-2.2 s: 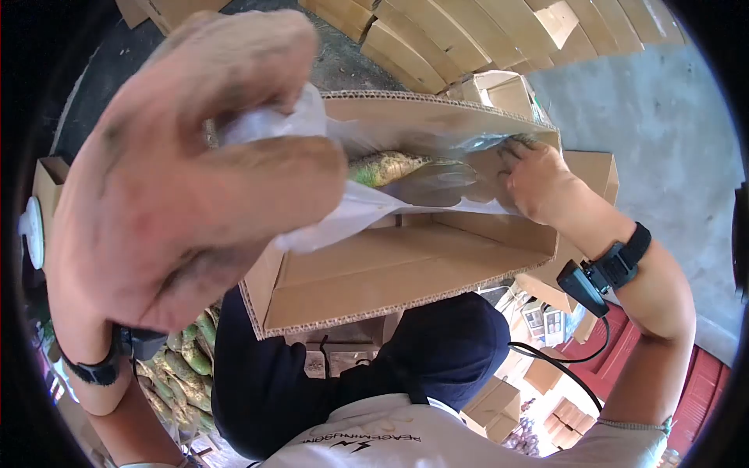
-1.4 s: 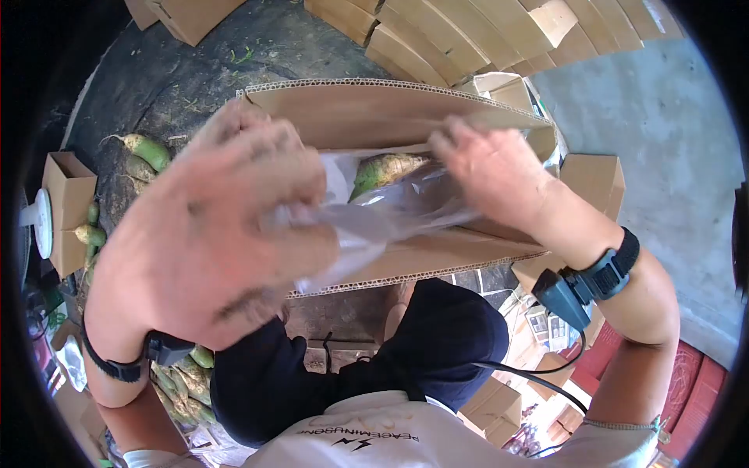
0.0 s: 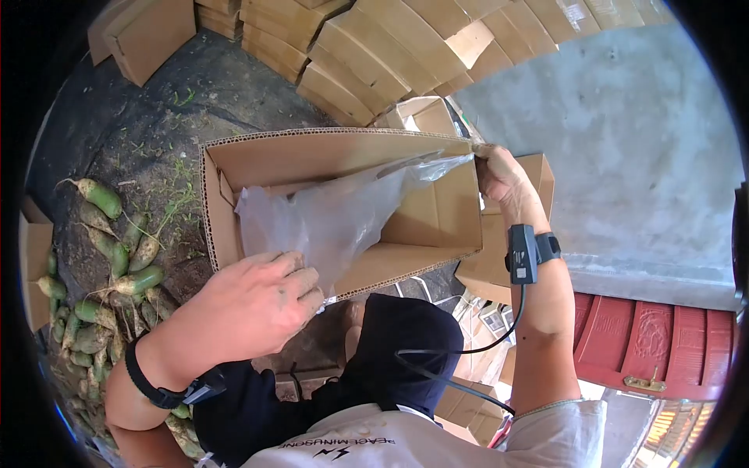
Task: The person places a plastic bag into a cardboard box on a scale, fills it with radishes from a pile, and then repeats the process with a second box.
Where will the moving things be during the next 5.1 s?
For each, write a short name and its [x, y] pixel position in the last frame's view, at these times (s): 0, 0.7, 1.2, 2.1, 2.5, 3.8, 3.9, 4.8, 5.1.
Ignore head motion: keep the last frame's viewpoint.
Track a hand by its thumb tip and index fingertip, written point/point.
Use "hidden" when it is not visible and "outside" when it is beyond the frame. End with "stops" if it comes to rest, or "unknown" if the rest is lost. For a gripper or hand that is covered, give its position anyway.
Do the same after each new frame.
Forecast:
translucent plastic bag: [334, 216] [331, 214] [327, 190] [320, 198] [340, 203] [428, 264] [443, 255] [415, 191] [410, 198]
green radish: hidden hidden [322, 201] [315, 186] [308, 191] [362, 261] [362, 261] [329, 187] [326, 202]
left hand: [295, 313]/[301, 299] [280, 321]/[293, 290] [206, 263]/[231, 223] [246, 297]/[285, 275] [264, 328]/[283, 291] [413, 254]/[424, 238] [387, 233]/[388, 227] [321, 203]/[318, 198] [301, 213]/[296, 208]
right hand: [470, 140]/[461, 140] [470, 149]/[463, 152] [499, 145]/[506, 130] [463, 151]/[464, 144] [457, 146]/[459, 138] [474, 209]/[478, 196] [471, 202]/[477, 186] [463, 182]/[474, 172] [462, 180]/[469, 168]

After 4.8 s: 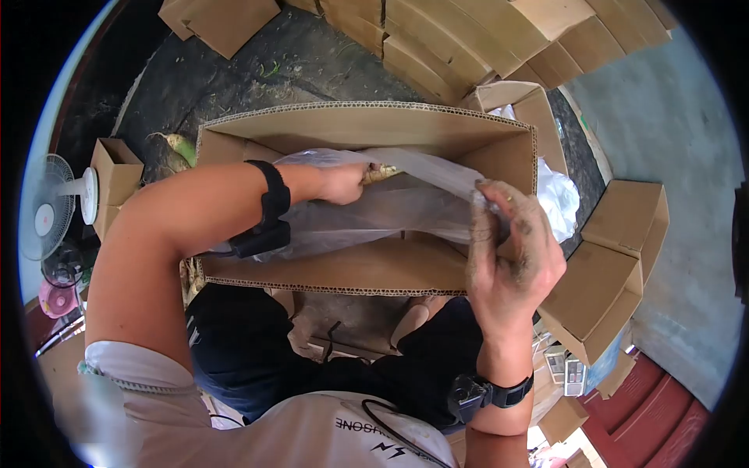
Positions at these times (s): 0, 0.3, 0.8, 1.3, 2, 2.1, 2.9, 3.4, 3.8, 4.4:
translucent plastic bag: [380, 205] [384, 212] [386, 212] [393, 206] [368, 215] [364, 227] [363, 218] [372, 209] [378, 208] [369, 210]
green radish: [372, 174] [372, 189] [376, 191] [368, 185] [382, 201] [385, 205] [391, 206] [380, 198] [384, 191] [375, 193]
left hand: [360, 190]/[365, 183] [342, 197]/[342, 190] [344, 198]/[352, 181] [345, 200]/[358, 174] [380, 219]/[404, 189] [366, 216]/[391, 182] [377, 201]/[390, 193] [392, 200]/[400, 195] [398, 197]/[403, 194] [390, 196]/[395, 193]
right hand: [477, 202]/[489, 188] [485, 197]/[492, 180] [470, 196]/[474, 182] [495, 220]/[504, 180] [435, 230]/[450, 195] [450, 213]/[458, 202] [449, 187]/[449, 178] [470, 193]/[469, 185] [430, 243]/[442, 194] [470, 228]/[467, 209]

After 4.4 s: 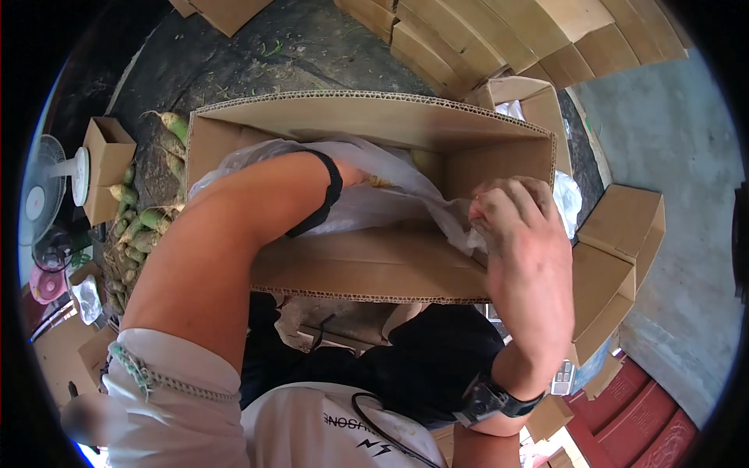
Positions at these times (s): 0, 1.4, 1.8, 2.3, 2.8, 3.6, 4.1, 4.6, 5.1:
translucent plastic bag: [374, 199] [288, 206] [281, 211] stops
large green radish: [156, 220] [156, 220] [156, 220] [156, 220] [156, 220] [152, 220] [159, 210] [121, 250] [60, 250]
left hand: [393, 185]/[398, 182] [173, 212]/[205, 183] [130, 254]/[131, 260] [214, 317]/[215, 317] [207, 301]/[210, 305] [155, 226]/[140, 223] [162, 206]/[151, 217] [115, 248]/[109, 251] [42, 270]/[40, 249]
right hand: [488, 226]/[486, 206] [556, 219]/[551, 203] [448, 227]/[458, 233] [291, 261]/[283, 253] [297, 249]/[311, 246] [304, 249]/[332, 251] [307, 254]/[339, 261] [289, 261]/[321, 263] [166, 293]/[137, 282]

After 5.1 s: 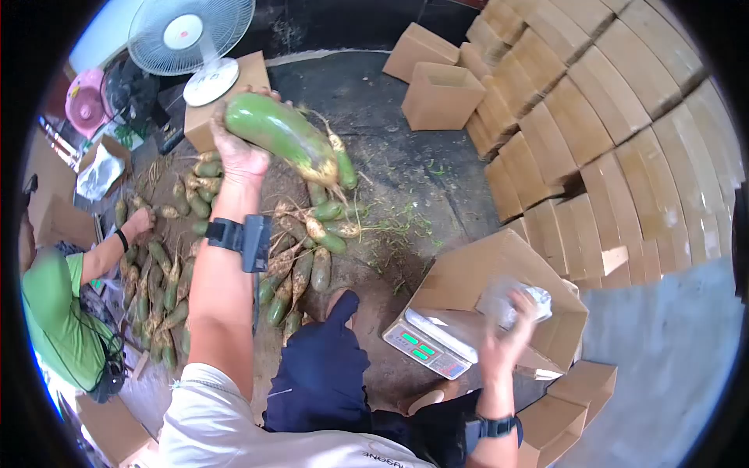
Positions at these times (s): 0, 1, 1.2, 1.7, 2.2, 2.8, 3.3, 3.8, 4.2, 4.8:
translucent plastic bag: [518, 304] [518, 304] [518, 304] [518, 304] [529, 316] [516, 298] [506, 297] [505, 303] [507, 297] [510, 297]
large green radish: [283, 138] [414, 161] [430, 154] [506, 144] [661, 352] [602, 368] [569, 324] [526, 302] [538, 299] [520, 295]
left hand: [218, 102]/[247, 88] [386, 90]/[400, 87] [332, 149]/[342, 130] [299, 174]/[312, 154] [561, 317]/[566, 298] [561, 264]/[556, 261] [550, 278]/[550, 291] [534, 314]/[534, 278] [549, 301]/[527, 270] [554, 277]/[531, 257]
right hand: [492, 309]/[509, 295] [399, 215]/[443, 174] [410, 216]/[467, 165] [479, 199]/[532, 166] [637, 362]/[673, 348] [590, 394]/[615, 374] [569, 343]/[573, 313] [520, 325]/[515, 323] [524, 323]/[516, 320] [515, 319]/[501, 316]

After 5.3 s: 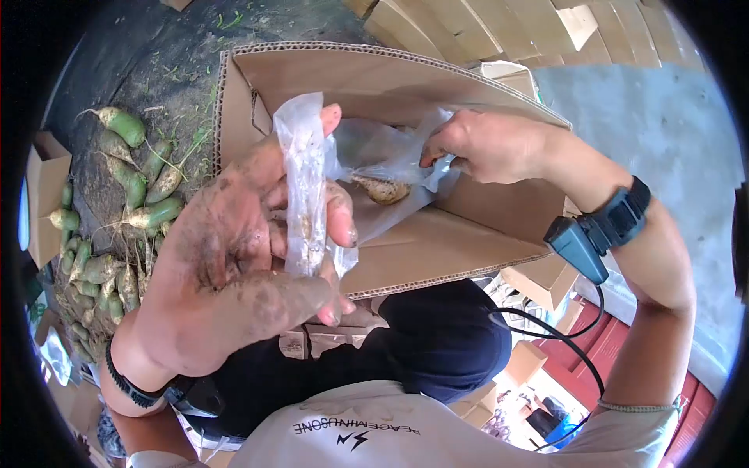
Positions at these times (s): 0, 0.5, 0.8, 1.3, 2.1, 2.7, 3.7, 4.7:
translucent plastic bag: [363, 170] [363, 197] [345, 206] [334, 209] [345, 203] [361, 191] [357, 190] [395, 205]
left hand: [328, 306]/[318, 124] [324, 322]/[300, 146] [345, 324]/[331, 178] [360, 325]/[328, 166] [335, 280]/[284, 121] [318, 255]/[246, 126] [295, 283]/[292, 107] [266, 262]/[267, 171]
right hand: [467, 164]/[428, 156] [504, 191]/[497, 188] [366, 168]/[349, 157] [347, 204]/[337, 202] [411, 194]/[384, 182] [509, 172]/[504, 134] [563, 209]/[558, 181] [542, 190]/[549, 162]

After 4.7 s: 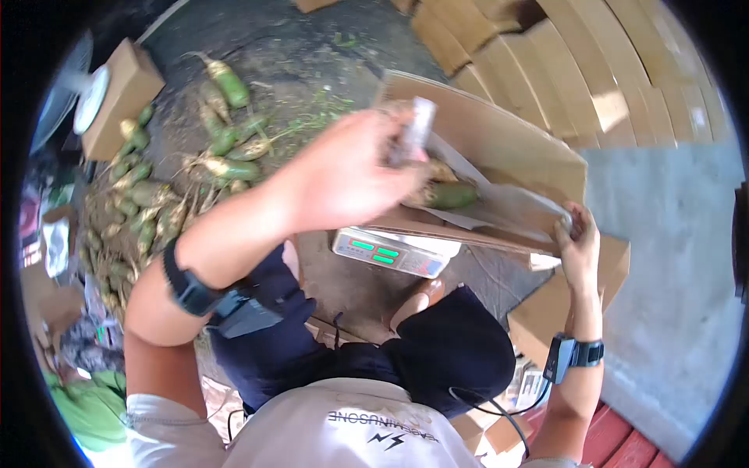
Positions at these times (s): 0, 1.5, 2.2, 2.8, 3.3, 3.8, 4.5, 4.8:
translucent plastic bag: [468, 193] [432, 151] [431, 151] [405, 166] [405, 166] [405, 166] [446, 162] [437, 153]
green radish with long root: hidden [165, 290] [147, 263] [125, 212] [144, 129] outside [529, 187] [475, 181]
left hand: [411, 174]/[422, 135] [183, 297]/[184, 299] [150, 266]/[155, 267] [126, 232]/[131, 211] [152, 155]/[150, 113] [229, 99]/[230, 62] [389, 191]/[437, 179] [396, 186]/[399, 177]
right hand: [560, 223]/[568, 205] [446, 198]/[454, 179] [445, 206]/[461, 187] [395, 216]/[399, 181] [176, 120]/[136, 101] outside [535, 227]/[531, 173] [489, 208]/[486, 189]

